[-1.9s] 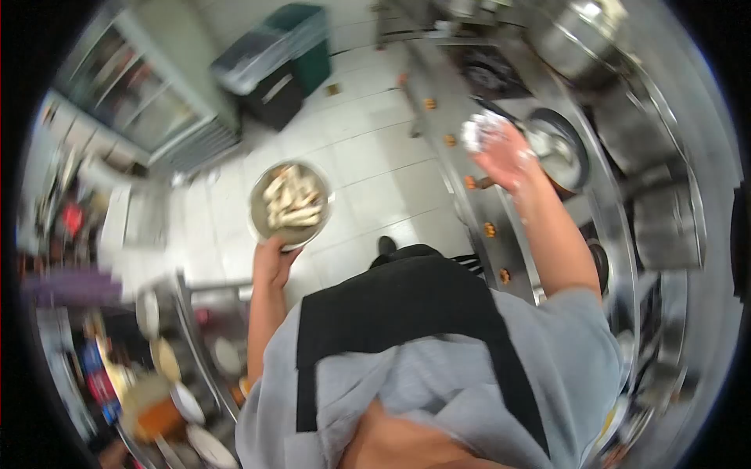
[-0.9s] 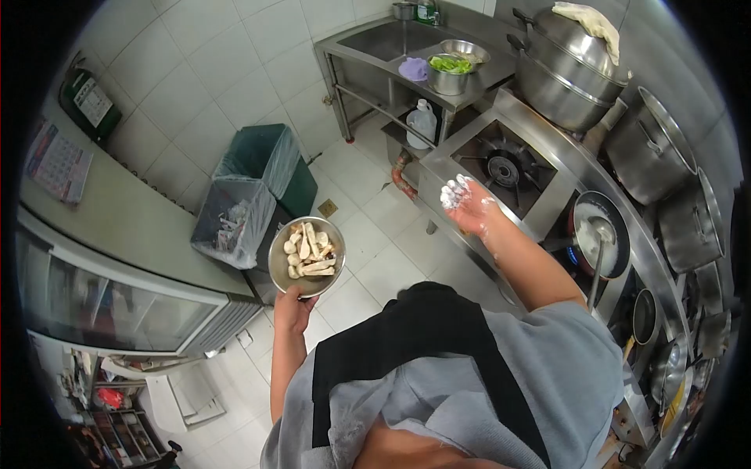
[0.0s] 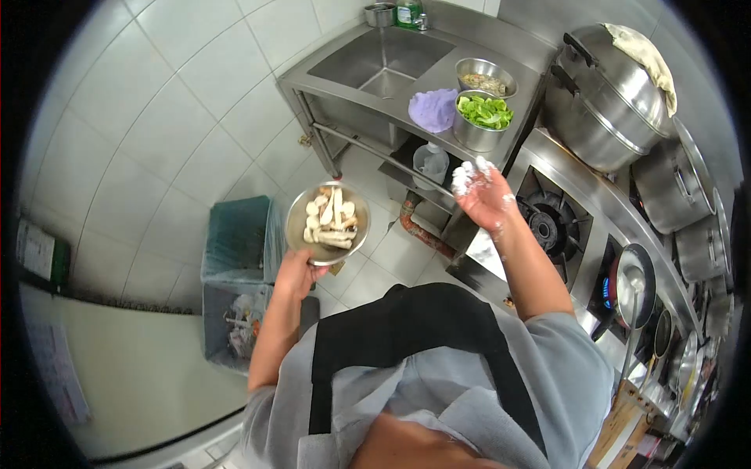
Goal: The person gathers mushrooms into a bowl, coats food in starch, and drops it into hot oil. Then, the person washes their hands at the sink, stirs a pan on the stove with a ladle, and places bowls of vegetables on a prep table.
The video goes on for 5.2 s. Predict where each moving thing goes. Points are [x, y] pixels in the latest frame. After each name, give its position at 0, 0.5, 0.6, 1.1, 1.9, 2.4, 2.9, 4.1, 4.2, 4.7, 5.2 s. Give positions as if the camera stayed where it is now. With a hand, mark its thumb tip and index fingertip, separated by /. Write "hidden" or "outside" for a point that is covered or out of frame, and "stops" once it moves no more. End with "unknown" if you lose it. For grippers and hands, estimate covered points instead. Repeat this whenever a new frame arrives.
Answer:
steel bowl of sliced mushrooms: [327, 223] [398, 86] [407, 78] [423, 74] [411, 75] stops
purple cloth: [433, 109] [433, 109] [433, 109] [433, 109] [433, 109] [433, 109] [433, 109] [433, 109] [433, 109] [433, 109] [409, 114]
chrome faucet handle: [422, 21] [422, 21] [422, 21] [422, 21] [377, 26] [385, 37] stops
left hand: [311, 247]/[317, 237] [387, 94]/[390, 93] [398, 84]/[400, 83] [415, 78]/[410, 75] [374, 28]/[382, 24] [358, 43]/[362, 45] [364, 40]/[369, 47] [368, 44]/[375, 45] [371, 39]/[376, 41] [356, 111]/[354, 110] [380, 91]/[384, 91]
right hand: [486, 156]/[473, 161] [514, 122]/[495, 119] [510, 110]/[495, 106] [475, 68]/[460, 67] [372, 54]/[363, 58] [363, 53]/[359, 58] [356, 36]/[352, 40] [348, 64]/[349, 64] [351, 76]/[352, 76] [343, 98]/[348, 102] [387, 110]/[407, 101]

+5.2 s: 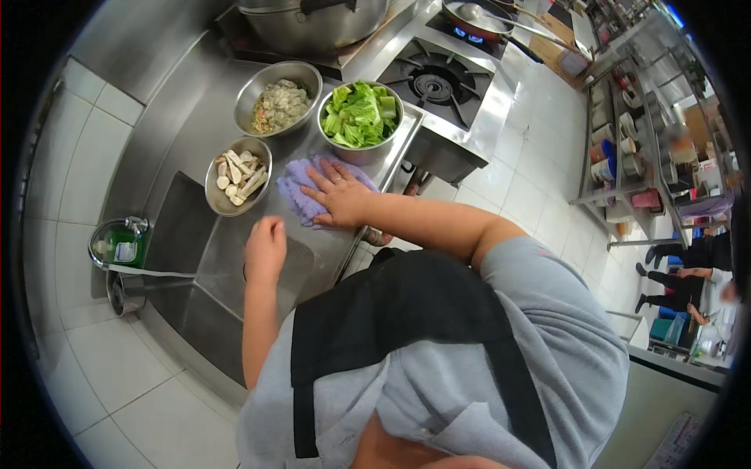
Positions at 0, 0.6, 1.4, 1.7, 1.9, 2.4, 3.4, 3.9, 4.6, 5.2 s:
steel pot of leafy greens: [360, 118] [360, 118] [272, 137] [282, 156] [328, 143] [320, 154] [195, 429] [205, 420] [246, 319] [335, 202]
purple cloth: [315, 188] [337, 220] [353, 121] [296, 246] [324, 265] [383, 111] [195, 261] [151, 317] [330, 155] [344, 121]
left hand: [284, 223]/[278, 218] [328, 150]/[314, 152] [244, 198]/[233, 201] [257, 209]/[248, 213] [306, 173]/[296, 174] [294, 187]/[285, 179] [209, 455]/[205, 453] [213, 445]/[212, 445] [220, 365]/[216, 357] [191, 260]/[209, 262]
right hand: [318, 216]/[305, 183] [347, 235]/[329, 220] [350, 145]/[345, 113] [325, 256]/[302, 241] [345, 274]/[322, 278] [385, 128]/[371, 110] [205, 390]/[193, 389] [160, 325]/[158, 320] [333, 181]/[323, 162] [353, 165]/[336, 136]

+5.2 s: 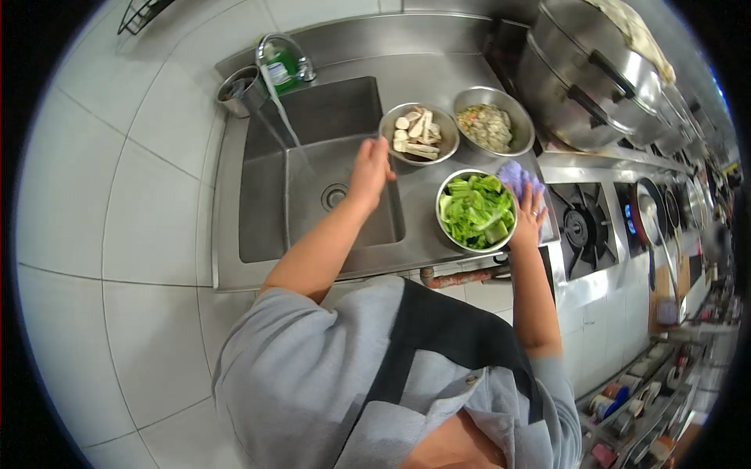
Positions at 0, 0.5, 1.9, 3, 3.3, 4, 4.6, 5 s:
steel pot of leafy greens: [476, 212] [476, 212] [488, 208] [669, 242] [672, 253] [667, 259] [673, 258] [669, 253]
purple cloth: [519, 182] [517, 184] [516, 197] stops
chrome faucet handle: [306, 72] [305, 80] [395, 113] hidden hidden hidden hidden hidden
left hand: [384, 135]/[386, 149] [316, 86]/[309, 78] [458, 208]/[457, 200] [664, 238]/[663, 232] [670, 249]/[671, 241] [664, 259]/[664, 255] [670, 258]/[671, 253] [666, 253]/[667, 247]
right hand: [501, 208]/[511, 184] [511, 203]/[522, 191] [568, 358]/[565, 354] [627, 341]/[626, 336] [668, 327]/[668, 324] [677, 302]/[682, 294] stops

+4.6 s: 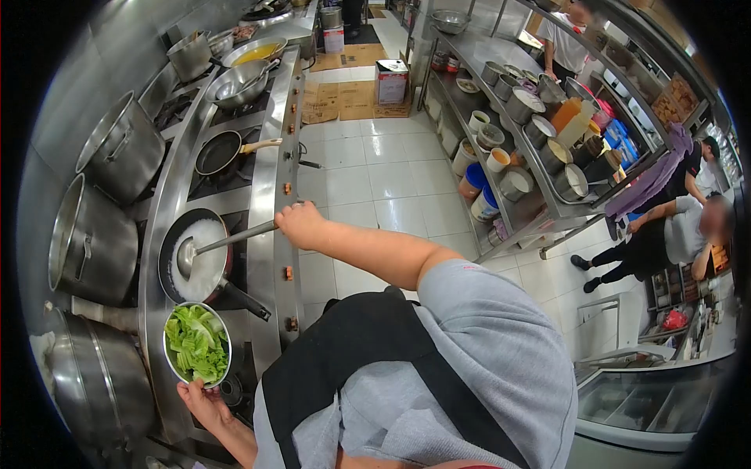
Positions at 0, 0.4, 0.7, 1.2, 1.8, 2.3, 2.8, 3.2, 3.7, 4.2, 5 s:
steel pot of leafy greens: [197, 345] [194, 348] [196, 348] [198, 355] [206, 358] [246, 368] [248, 368] [247, 367] [248, 366] [248, 374] [243, 390]
left hand: [195, 376]/[187, 377] [192, 380]/[185, 381] [193, 379]/[185, 379] [195, 387]/[187, 387] [200, 389]/[192, 389] [243, 393]/[238, 392] [244, 394]/[241, 390] [247, 394]/[242, 391] [246, 393]/[243, 390] [246, 399]/[234, 388] [230, 441]/[227, 437]
right hand: [294, 229]/[286, 217] [293, 229]/[286, 217] [292, 230]/[285, 218] [291, 231]/[283, 217] [286, 230]/[276, 213] [276, 252]/[263, 247] [283, 288]/[272, 288] [285, 294]/[275, 295] [289, 299]/[280, 299] [286, 311]/[271, 310] [258, 385]/[263, 384]

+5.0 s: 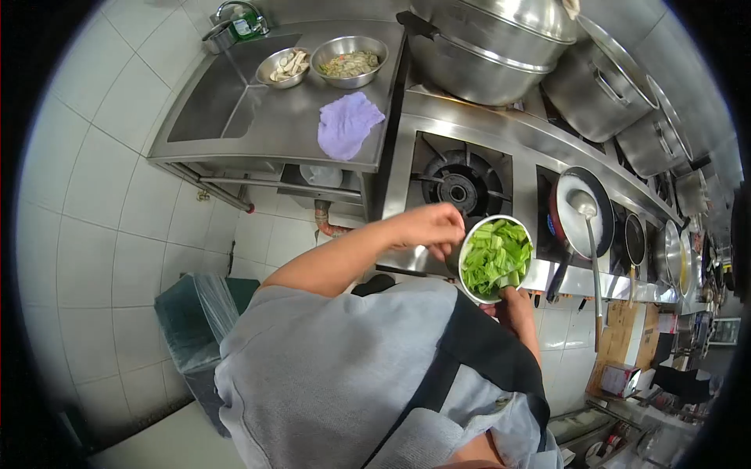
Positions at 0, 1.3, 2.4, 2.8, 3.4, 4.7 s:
steel bowl of sliced mushrooms: [284, 68] hidden [653, 451] [642, 459] [653, 418] [654, 433]
steel pot of leafy greens: [494, 259] hidden outside outside [610, 456] outside

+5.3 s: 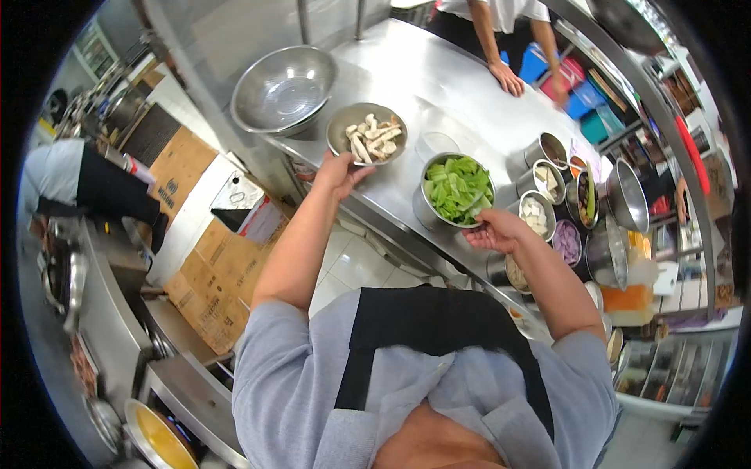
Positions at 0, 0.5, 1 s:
steel bowl of sliced mushrooms: [366, 134] [368, 107] [368, 107]
left hand: [353, 153]/[347, 142] [357, 131]/[344, 132] [343, 204]/[342, 199]
right hand: [477, 213]/[468, 220] [484, 161]/[491, 138] [446, 150]/[431, 143]

